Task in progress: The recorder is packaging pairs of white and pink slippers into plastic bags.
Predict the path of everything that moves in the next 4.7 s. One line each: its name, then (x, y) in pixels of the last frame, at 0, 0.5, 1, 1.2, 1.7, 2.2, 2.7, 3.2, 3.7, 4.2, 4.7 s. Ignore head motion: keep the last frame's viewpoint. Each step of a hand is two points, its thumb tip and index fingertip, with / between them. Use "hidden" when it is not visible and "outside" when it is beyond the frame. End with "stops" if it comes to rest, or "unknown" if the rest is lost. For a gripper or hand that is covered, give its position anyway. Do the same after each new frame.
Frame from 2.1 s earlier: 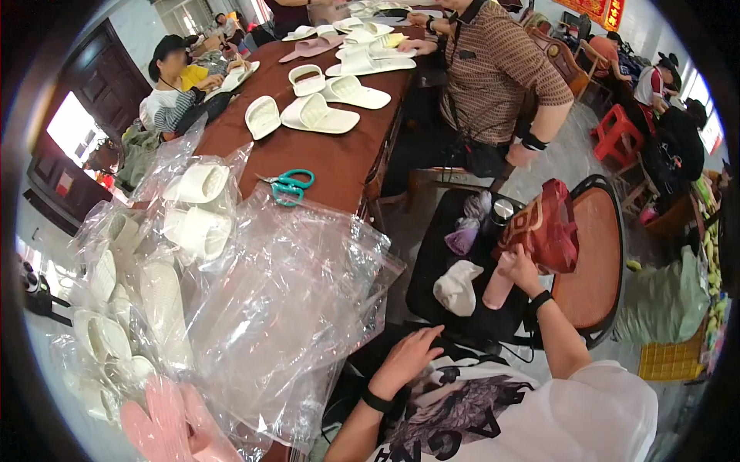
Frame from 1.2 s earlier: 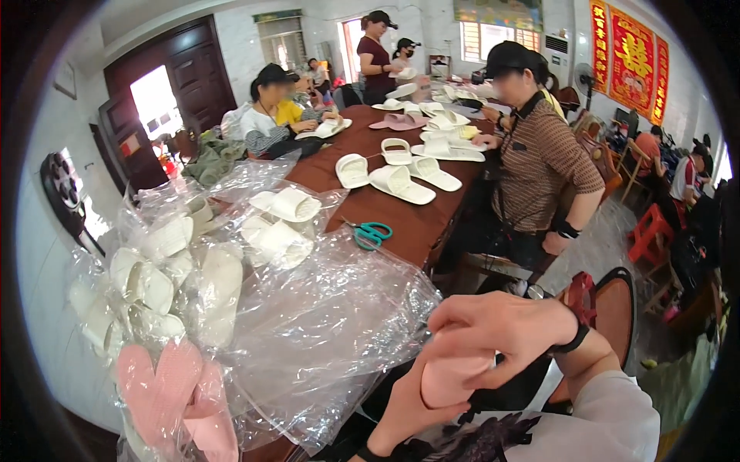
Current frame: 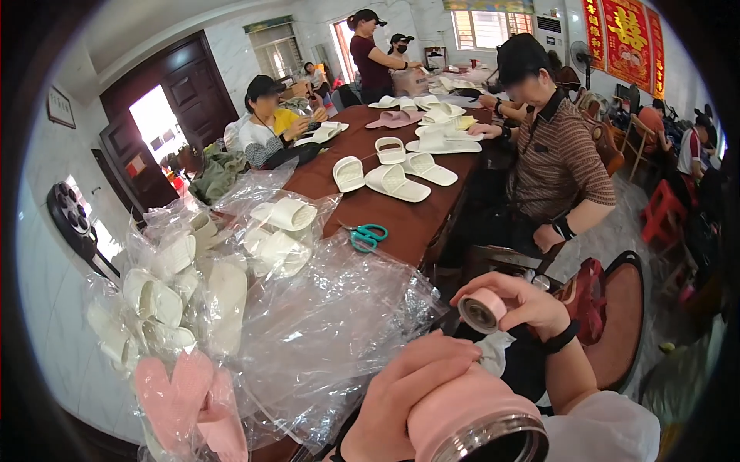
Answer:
pink thermos bottle: (472, 425) (507, 429) (508, 440) outside outside outside outside outside outside outside (447, 450)
left hand: (488, 429)/(471, 353) (496, 389)/(474, 380) (505, 419)/(495, 415) outside/(493, 453) (516, 437)/outside outside (531, 438)/outside unknown
right hand: (501, 333)/(464, 288) (499, 337)/(466, 297) (498, 341)/(466, 302) (496, 343)/(463, 303) (482, 346)/(451, 309) (479, 346)/(448, 310) (480, 349)/(449, 315) (476, 350)/(447, 315) (474, 349)/(445, 316) (472, 348)/(442, 316) (485, 339)/(453, 278)

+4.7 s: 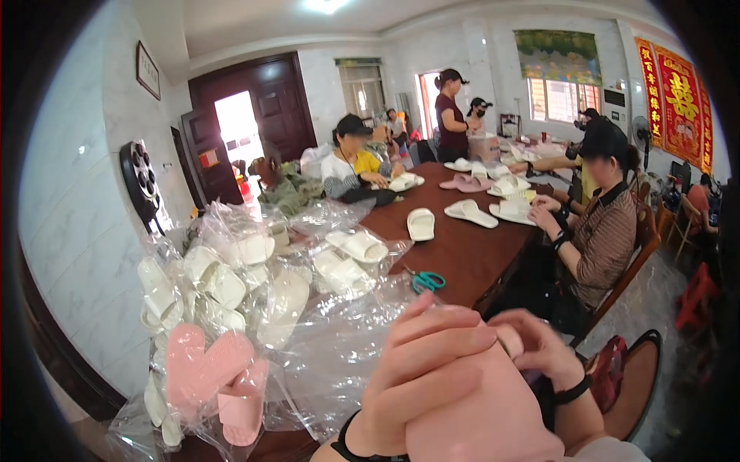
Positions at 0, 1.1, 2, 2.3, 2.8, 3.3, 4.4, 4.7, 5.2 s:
pink thermos bottle: (476, 402) (403, 390) (380, 451) (385, 448) (398, 453) (405, 453) (439, 438) (443, 407) (452, 402)
pink thermos lid: (508, 342) hidden (382, 448) (374, 451) (400, 452) (406, 452) hidden hidden hidden
white cloth: (524, 394) (524, 394) (496, 415) (479, 404) outside outside (468, 422) (483, 392) (497, 386)
left hand: (478, 393)/(462, 372) (425, 408)/(401, 369) outside/(406, 408) (426, 461)/(402, 413) (424, 457)/(407, 425) (426, 445)/(418, 418) outside/(453, 430) (460, 438)/(445, 400) (474, 440)/(468, 403)
right hand: (507, 366)/(492, 319) (380, 362)/(386, 337) (502, 407)/(503, 393) (530, 373)/(511, 345) outside outside (459, 435)/(445, 417) (462, 409)/(458, 385) (483, 408)/(477, 386)

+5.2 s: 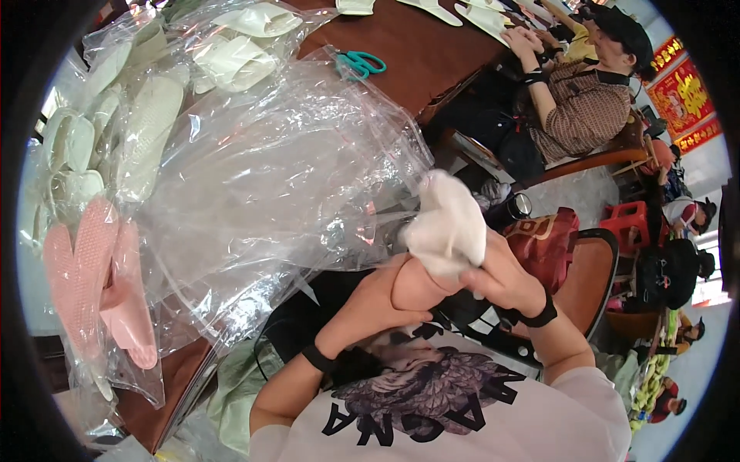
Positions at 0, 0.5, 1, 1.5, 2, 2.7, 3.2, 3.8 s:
pink thermos bottle: (417, 286) (441, 291) (442, 277) (438, 274) (477, 253) (482, 247) (479, 258) (479, 258)
pink thermos lid: hidden hidden hidden (462, 272) (494, 253) (487, 262) (484, 271) (484, 271)
white cloth: (446, 229) (460, 233) (463, 223) (446, 233) (466, 286) (488, 276) (506, 249) hidden
left hand: (428, 318)/(417, 255) (443, 319)/(441, 266) (432, 307)/(439, 256) (421, 297)/(432, 253) (427, 283)/(439, 239) (416, 281)/(421, 242) (407, 314)/(415, 260) (232, 284)/(211, 237)
right hand: (451, 282)/(441, 242) (459, 285)/(461, 243) (462, 279)/(457, 243) (454, 285)/(459, 248) (480, 270)/(497, 243) (494, 271)/(511, 261) (516, 247)/(530, 232) (360, 164)/(334, 135)

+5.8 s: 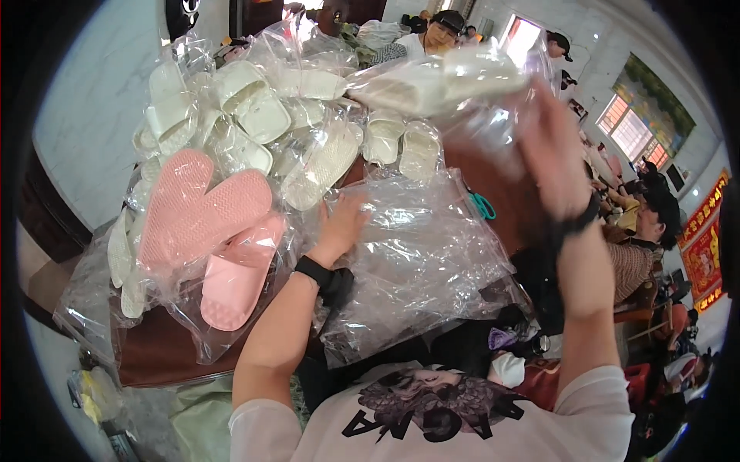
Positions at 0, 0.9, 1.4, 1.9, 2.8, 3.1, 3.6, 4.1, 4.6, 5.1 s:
pair of white slippers: (445, 81) (413, 257) (413, 257) (413, 257) (413, 257) (400, 239) (381, 236) (375, 224) (436, 220) (452, 194)
clear plastic bag: (462, 98) (396, 234) (400, 233) (404, 232) (407, 234) (396, 234) (375, 232) (370, 219) (407, 212) (422, 204)
left hand: (373, 216)/(366, 197) (329, 189)/(335, 175) (300, 194)/(303, 181) (336, 195)/(346, 177) (330, 210)/(340, 177) (333, 204)/(337, 178) (316, 187)/(326, 178) (323, 198)/(319, 175) (320, 185)/(330, 177) (357, 201)/(346, 187)
right hand: (529, 114)/(517, 102) (453, 171)/(450, 175) (246, 188)/(249, 184) (443, 186)/(445, 187) (491, 200)/(475, 201) (444, 230)/(440, 222) (419, 224)/(414, 211) (421, 215)/(423, 205) (473, 205)/(475, 210) (491, 188)/(495, 198)

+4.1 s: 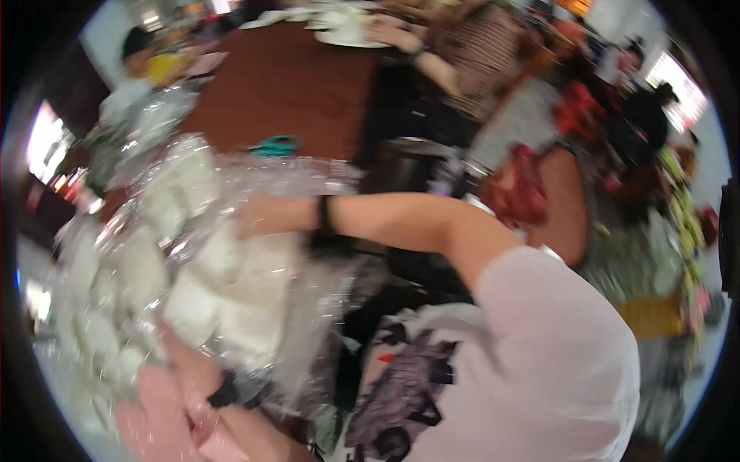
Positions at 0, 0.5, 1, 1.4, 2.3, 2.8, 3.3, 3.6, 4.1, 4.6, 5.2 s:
pair of white slippers: (229, 289) (257, 223) (249, 179) (293, 140) (292, 76) stops
clear plastic bag: (231, 275) (237, 243) (239, 222) (253, 258) (258, 281) (267, 264) hidden hidden hidden hidden hidden
pair of white slippers: (179, 191) (179, 191) (179, 191) (179, 191) (179, 191) (179, 191) (196, 179) (177, 146) (201, 217) (271, 277) (273, 273)
clear plastic bag: (179, 191) (179, 191) (179, 191) (179, 191) (179, 191) (179, 191) (194, 180) (174, 149) (178, 232) (263, 264) (261, 268)
left hand: (188, 320)/(169, 306) (175, 318)/(173, 299) (200, 294)/(188, 287) (182, 314)/(165, 300) (204, 350)/(160, 339) (256, 287)/(237, 270) (270, 278)/(247, 259) (273, 277)/(250, 259) (184, 305)/(192, 283) (191, 303)/(179, 284) (200, 302)/(181, 282)
right hand: (247, 233)/(242, 219) (270, 168)/(279, 166) (272, 131)/(286, 131) (304, 88)/(316, 92) (309, 250)/(275, 227) (284, 226)/(257, 213) (209, 162)/(197, 143) (204, 106)/(198, 99) (171, 108)/(146, 114) (272, 139)/(266, 143) (277, 191)/(280, 178)

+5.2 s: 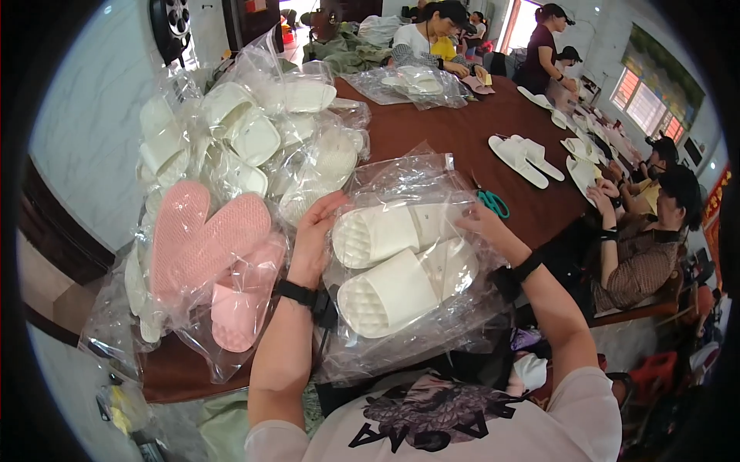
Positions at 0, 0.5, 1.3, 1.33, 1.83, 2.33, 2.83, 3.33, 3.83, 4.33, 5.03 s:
pair of white slippers: (402, 263) (403, 261) (402, 261) (403, 259) (422, 241) (433, 228) (423, 226) (404, 249) (405, 249) (413, 248) (430, 244)
clear plastic bag: (402, 252) (402, 253) (401, 253) (402, 251) (411, 240) (428, 228) (419, 226) (401, 249) (409, 249) (421, 251) (421, 251)
left hand: (335, 220)/(337, 193) (332, 213)/(335, 195) (332, 213)/(335, 198) (332, 214)/(336, 198) (327, 209)/(332, 192) (298, 172)/(307, 156) (335, 292)/(326, 267) (308, 347)/(310, 339) (323, 288)/(330, 257) unknown
right hand: (457, 221)/(462, 215) (459, 234)/(459, 204) (467, 263)/(453, 223) (465, 258)/(454, 221) (476, 217)/(471, 203) (486, 211)/(480, 200) (487, 212)/(479, 205) (459, 220)/(451, 211) (450, 216)/(451, 202) (475, 206)/(472, 206) (471, 187)/(470, 189)

